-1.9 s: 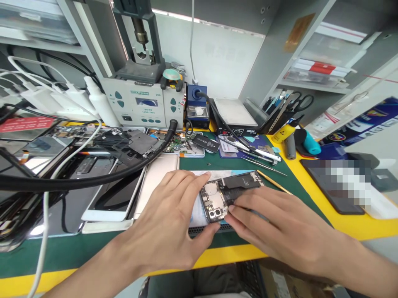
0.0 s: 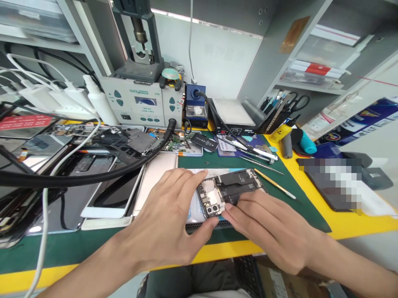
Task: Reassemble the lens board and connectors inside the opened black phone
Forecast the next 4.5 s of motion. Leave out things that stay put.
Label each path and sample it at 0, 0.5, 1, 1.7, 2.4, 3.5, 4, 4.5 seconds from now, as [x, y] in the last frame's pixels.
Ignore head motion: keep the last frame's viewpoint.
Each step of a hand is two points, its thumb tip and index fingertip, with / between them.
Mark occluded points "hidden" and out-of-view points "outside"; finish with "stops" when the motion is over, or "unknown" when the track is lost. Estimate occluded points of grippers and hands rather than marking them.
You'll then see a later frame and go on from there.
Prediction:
opened black phone: [228, 192] [229, 193] [230, 195] [232, 194] [233, 194] [233, 195] [235, 194] [236, 192]
lens board with silver shields: [210, 196] [210, 197] [211, 198] [212, 197] [211, 198] [211, 199] [211, 199] [209, 186]
left hand: [210, 215]/[208, 175] [211, 210]/[209, 174] [210, 211]/[210, 174] [208, 211]/[212, 176] [207, 212]/[213, 178] [207, 214]/[214, 179] [207, 214]/[214, 180] [203, 210]/[206, 162]
right hand: [249, 232]/[227, 215] [245, 228]/[229, 217] [238, 180]/[222, 168] [229, 180]/[215, 177] [248, 184]/[232, 170] [228, 181]/[225, 192] [232, 165]/[224, 165] [237, 179]/[224, 174]

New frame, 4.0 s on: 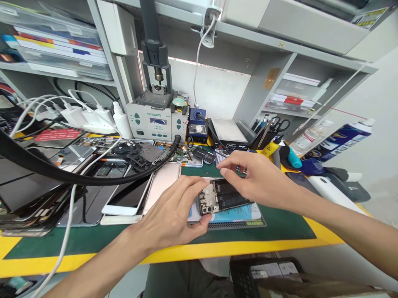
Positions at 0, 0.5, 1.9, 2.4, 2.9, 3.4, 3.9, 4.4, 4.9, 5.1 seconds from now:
opened black phone: [226, 195] [227, 192] [206, 189] [208, 190] [207, 190] [208, 188] [207, 175] [221, 166] stops
lens board with silver shields: [208, 199] [207, 188] [211, 163] [212, 164] [212, 164] [213, 157] [216, 150] [229, 147] [233, 149] [229, 150]
left hand: [205, 212]/[210, 183] [202, 208]/[205, 168] [192, 168]/[200, 175] [196, 167]/[193, 187] [198, 168]/[194, 188] [194, 156]/[211, 168] [198, 150]/[222, 169] [217, 162]/[225, 165] [231, 176]/[231, 163] [217, 165]/[226, 161]
right hand: [224, 172]/[219, 173] [228, 182]/[219, 179] [220, 187]/[225, 180] [220, 191]/[226, 182] [219, 192]/[223, 182] [227, 186]/[227, 177] [231, 165]/[235, 146] [269, 175]/[261, 161] [252, 170]/[253, 173] [240, 165]/[243, 170]

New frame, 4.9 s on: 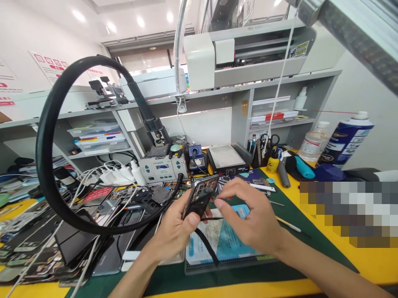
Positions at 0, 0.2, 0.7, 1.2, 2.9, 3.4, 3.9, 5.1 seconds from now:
opened black phone: [199, 202] [200, 203] [194, 210] [192, 210] [195, 217] [191, 207] [192, 206] [193, 214]
lens board with silver shields: [205, 186] [204, 187] [196, 184] [192, 183] [195, 191] [190, 192] [191, 192] [192, 187]
left hand: [196, 213]/[211, 196] [187, 204]/[210, 194] [180, 187]/[213, 199] [177, 187]/[214, 202] [182, 199]/[205, 203] [182, 207]/[204, 211] [186, 211]/[203, 201] [180, 196]/[207, 202]
right hand: [221, 202]/[221, 205] [217, 198]/[219, 201] [218, 196]/[209, 202] [217, 196]/[208, 197] [210, 199]/[213, 199] [214, 196]/[202, 193] [213, 195]/[201, 190] [209, 198]/[209, 198]

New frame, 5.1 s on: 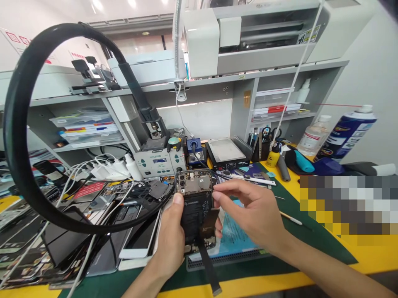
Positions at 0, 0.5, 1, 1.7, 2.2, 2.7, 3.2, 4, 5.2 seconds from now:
opened black phone: [197, 210] [196, 204] [199, 203] [204, 213] [207, 223] [209, 223] [211, 234] [213, 232] [214, 226]
lens board with silver shields: [195, 182] [195, 186] [199, 188] [202, 186] [206, 191] [208, 193] [205, 199] [207, 197] [210, 187]
left hand: [182, 192]/[210, 198] [185, 201]/[206, 194] [196, 207]/[211, 196] [191, 192]/[219, 204] [195, 198]/[194, 221] [196, 202]/[196, 226] [193, 200]/[199, 215] [196, 208]/[204, 203] [207, 219]/[218, 195]
right hand: [215, 194]/[215, 194] [214, 193]/[206, 187] [215, 185]/[208, 195] [215, 191]/[217, 185] [220, 196]/[219, 189] [220, 198]/[220, 193] [218, 204]/[219, 196] [220, 201]/[219, 193] [220, 191]/[218, 190]

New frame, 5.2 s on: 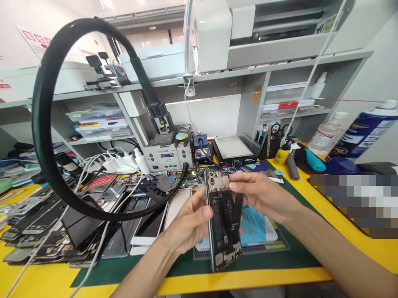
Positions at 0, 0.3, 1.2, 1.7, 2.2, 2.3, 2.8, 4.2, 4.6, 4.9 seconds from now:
opened black phone: [223, 219] [225, 213] [222, 205] [219, 202] [208, 200] [201, 197] [207, 203] [202, 198] [211, 204] [210, 197]
lens board with silver shields: [218, 181] [220, 185] [218, 185] [223, 176] [236, 167] [234, 169] [225, 181] [239, 170] [231, 169] [239, 163]
left hand: [216, 210]/[226, 189] [228, 220]/[224, 183] [229, 216]/[218, 182] [228, 207]/[214, 179] [203, 185]/[207, 180] [194, 178]/[209, 182] [202, 186]/[215, 186] [196, 179]/[217, 182] [201, 183]/[229, 193] [201, 197]/[208, 185]
right hand: [228, 186]/[226, 184] [224, 191]/[218, 170] [226, 195]/[219, 171] [231, 174]/[223, 171] [243, 160]/[235, 162] [245, 162]/[235, 163] [232, 182]/[224, 173] [246, 168]/[247, 166] [238, 171]/[239, 167] [249, 164]/[250, 159]

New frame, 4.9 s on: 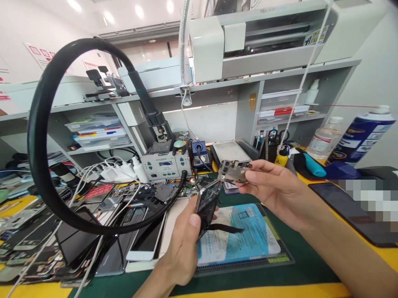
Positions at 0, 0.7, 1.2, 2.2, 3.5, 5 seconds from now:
opened black phone: [206, 209] [207, 214] [206, 216] [207, 220] stops
lens board with silver shields: [235, 172] [226, 185] [214, 195] [214, 199] [208, 201] [209, 199]
left hand: [197, 209]/[205, 195] [197, 199]/[218, 207] [210, 205]/[215, 199] [206, 208]/[216, 199] [204, 212]/[217, 201] [201, 205]/[214, 198]
right hand: [245, 174]/[246, 168] [238, 186]/[240, 180] [226, 195]/[229, 191] [226, 199]/[231, 195] [218, 206]/[221, 198] [221, 196]/[225, 198]

